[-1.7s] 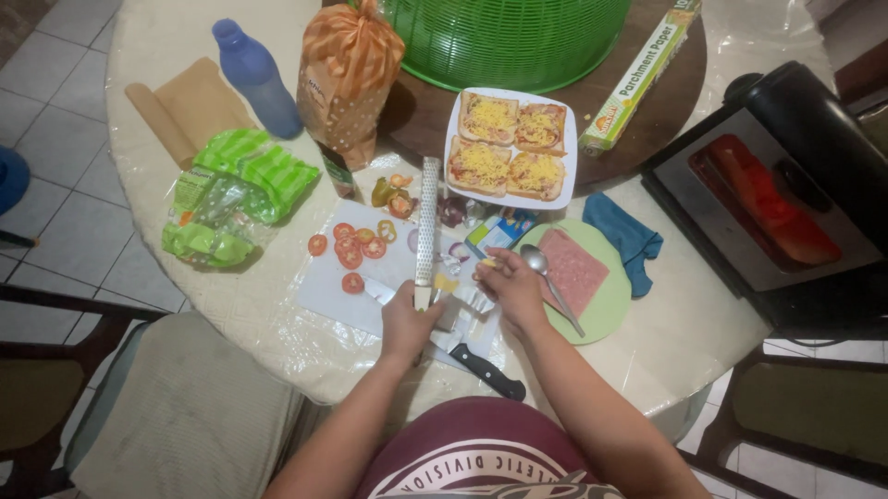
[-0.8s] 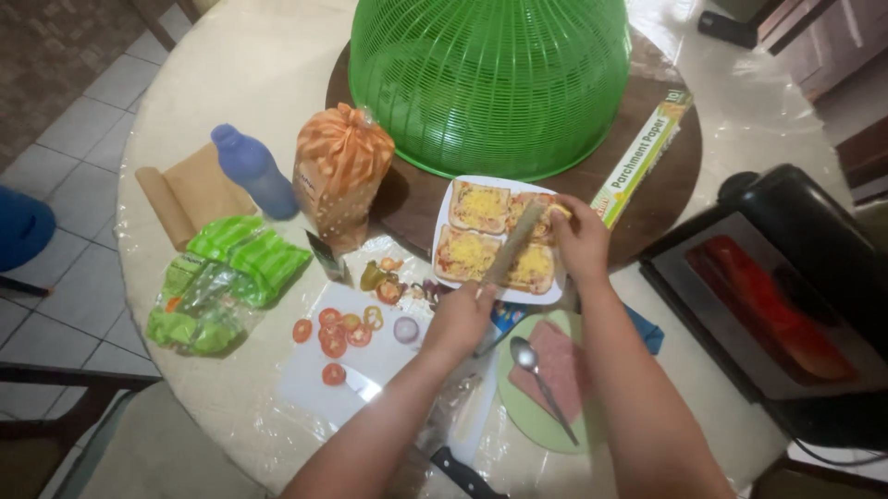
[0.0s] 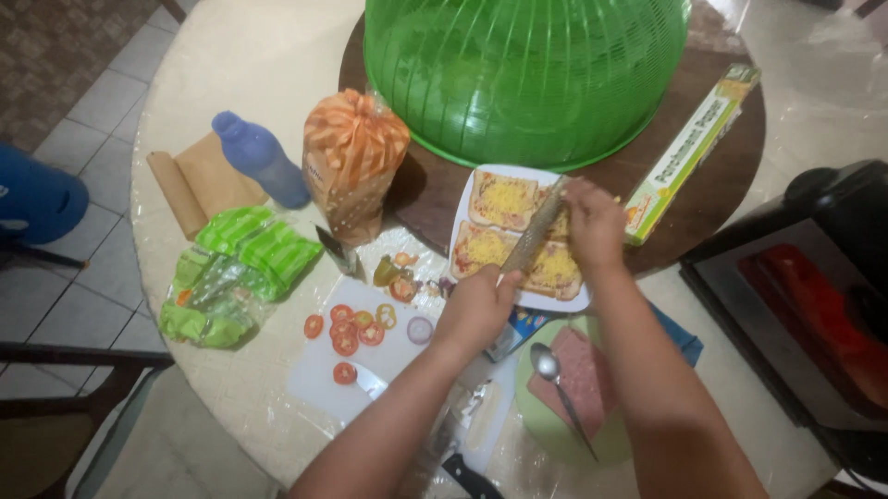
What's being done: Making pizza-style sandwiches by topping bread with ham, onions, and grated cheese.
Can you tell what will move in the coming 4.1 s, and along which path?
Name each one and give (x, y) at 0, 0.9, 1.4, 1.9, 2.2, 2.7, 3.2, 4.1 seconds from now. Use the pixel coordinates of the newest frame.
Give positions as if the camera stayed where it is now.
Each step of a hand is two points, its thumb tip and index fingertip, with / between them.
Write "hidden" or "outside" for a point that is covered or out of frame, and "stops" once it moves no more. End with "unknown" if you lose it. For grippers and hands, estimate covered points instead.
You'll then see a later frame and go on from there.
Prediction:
long metal grater: (533, 236) (526, 245) (529, 243) (534, 240) (531, 239) (523, 251) (523, 245) (520, 252)
small piece of yellow cheese: (566, 193) (557, 202) (562, 202) hidden hidden hidden (552, 206) hidden
right hand: (567, 199)/(565, 187) (567, 203)/(559, 187) (570, 199)/(563, 188) (574, 196)/(568, 183) (578, 194)/(574, 182) (563, 206)/(551, 190) (565, 207)/(546, 192) (564, 223)/(545, 203)

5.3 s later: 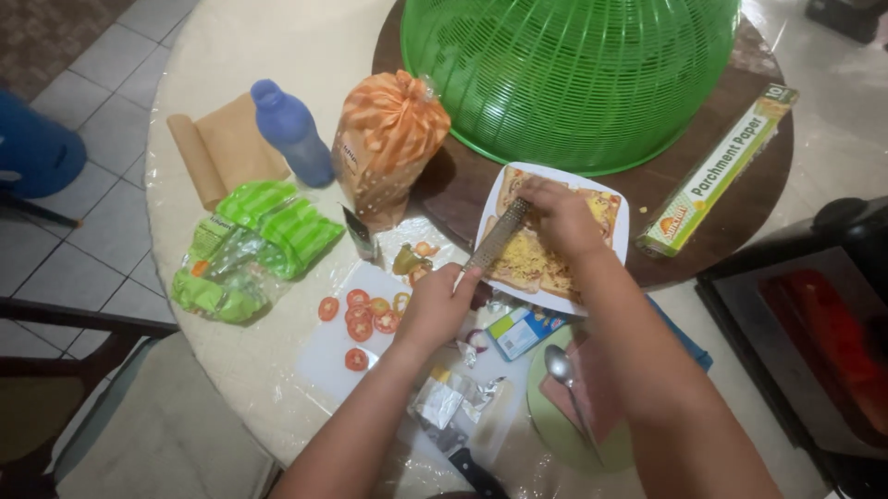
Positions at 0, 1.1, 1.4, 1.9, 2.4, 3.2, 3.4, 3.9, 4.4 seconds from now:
long metal grater: (494, 243) (496, 229) (500, 224) (501, 227) (519, 241) (528, 321) (529, 318) (531, 317) (522, 320)
small piece of yellow cheese: hidden (577, 190) (581, 199) (597, 200) (614, 201) (593, 235) (588, 243) (575, 264) hidden
left hand: (475, 270)/(464, 288) (472, 268)/(456, 284) (473, 266)/(459, 282) (480, 265)/(464, 280) (485, 285)/(472, 299) (506, 352)/(489, 362) stops
right hand: (531, 213)/(518, 192) (585, 188)/(578, 175) (588, 195)/(582, 182) (556, 201)/(534, 178) (595, 204)/(596, 195) (575, 267)/(563, 257) (577, 266)/(565, 257) (570, 264)/(562, 253) (564, 264)/(556, 252)

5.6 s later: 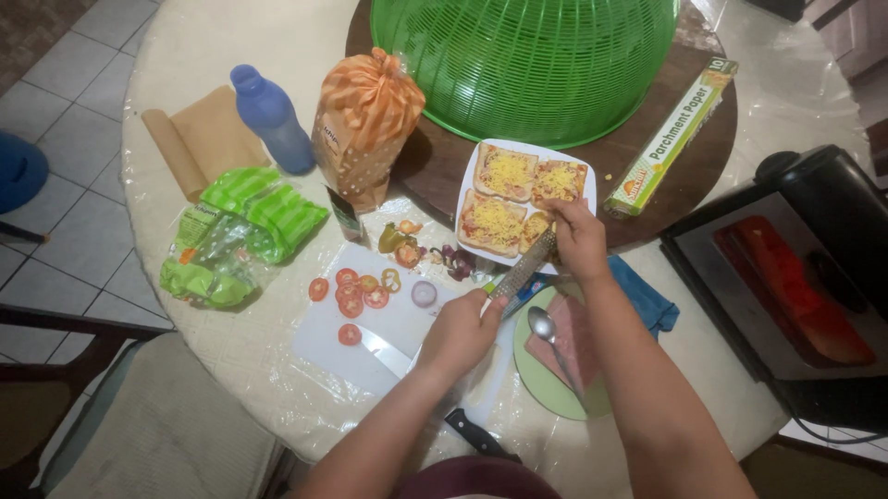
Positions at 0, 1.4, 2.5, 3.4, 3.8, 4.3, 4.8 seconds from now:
right hand: (554, 217)/(544, 204) (553, 223)/(540, 219) (547, 228)/(540, 240) (543, 234)/(533, 234) (548, 212)/(534, 223) (560, 211)/(547, 192) (529, 217)/(517, 195)

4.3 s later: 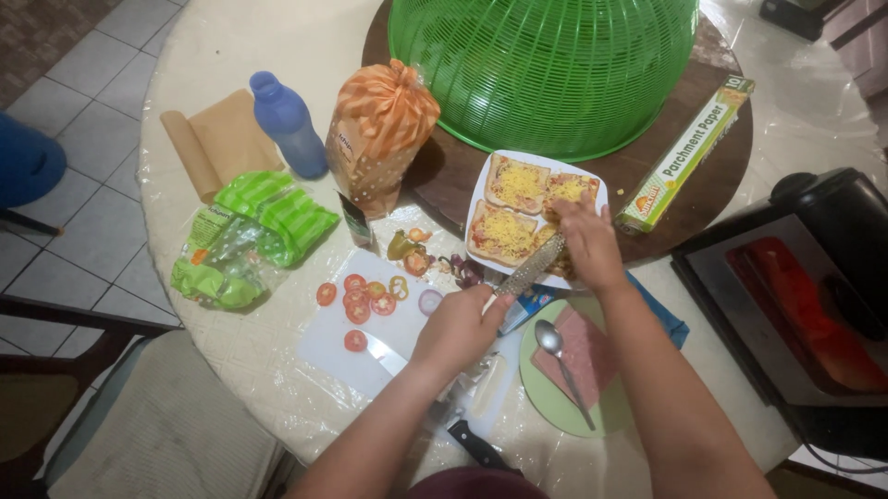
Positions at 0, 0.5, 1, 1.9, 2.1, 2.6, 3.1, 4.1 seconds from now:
long metal grater: (530, 269) (520, 277) (520, 269) (524, 259) (521, 252) (525, 251) (518, 235) (438, 329)
left hand: (508, 298)/(489, 313) (509, 297)/(490, 309) (495, 295)/(477, 312) (483, 297)/(467, 310) (482, 290)/(463, 307) (492, 292)/(478, 292) (477, 291)/(462, 305) (403, 392)/(395, 376)
right hand: (567, 221)/(553, 202) (535, 226)/(523, 204) (557, 221)/(551, 198) (591, 222)/(591, 214) (594, 223)/(589, 203) (599, 245)/(602, 197) (561, 248)/(548, 207) (473, 385)/(459, 362)

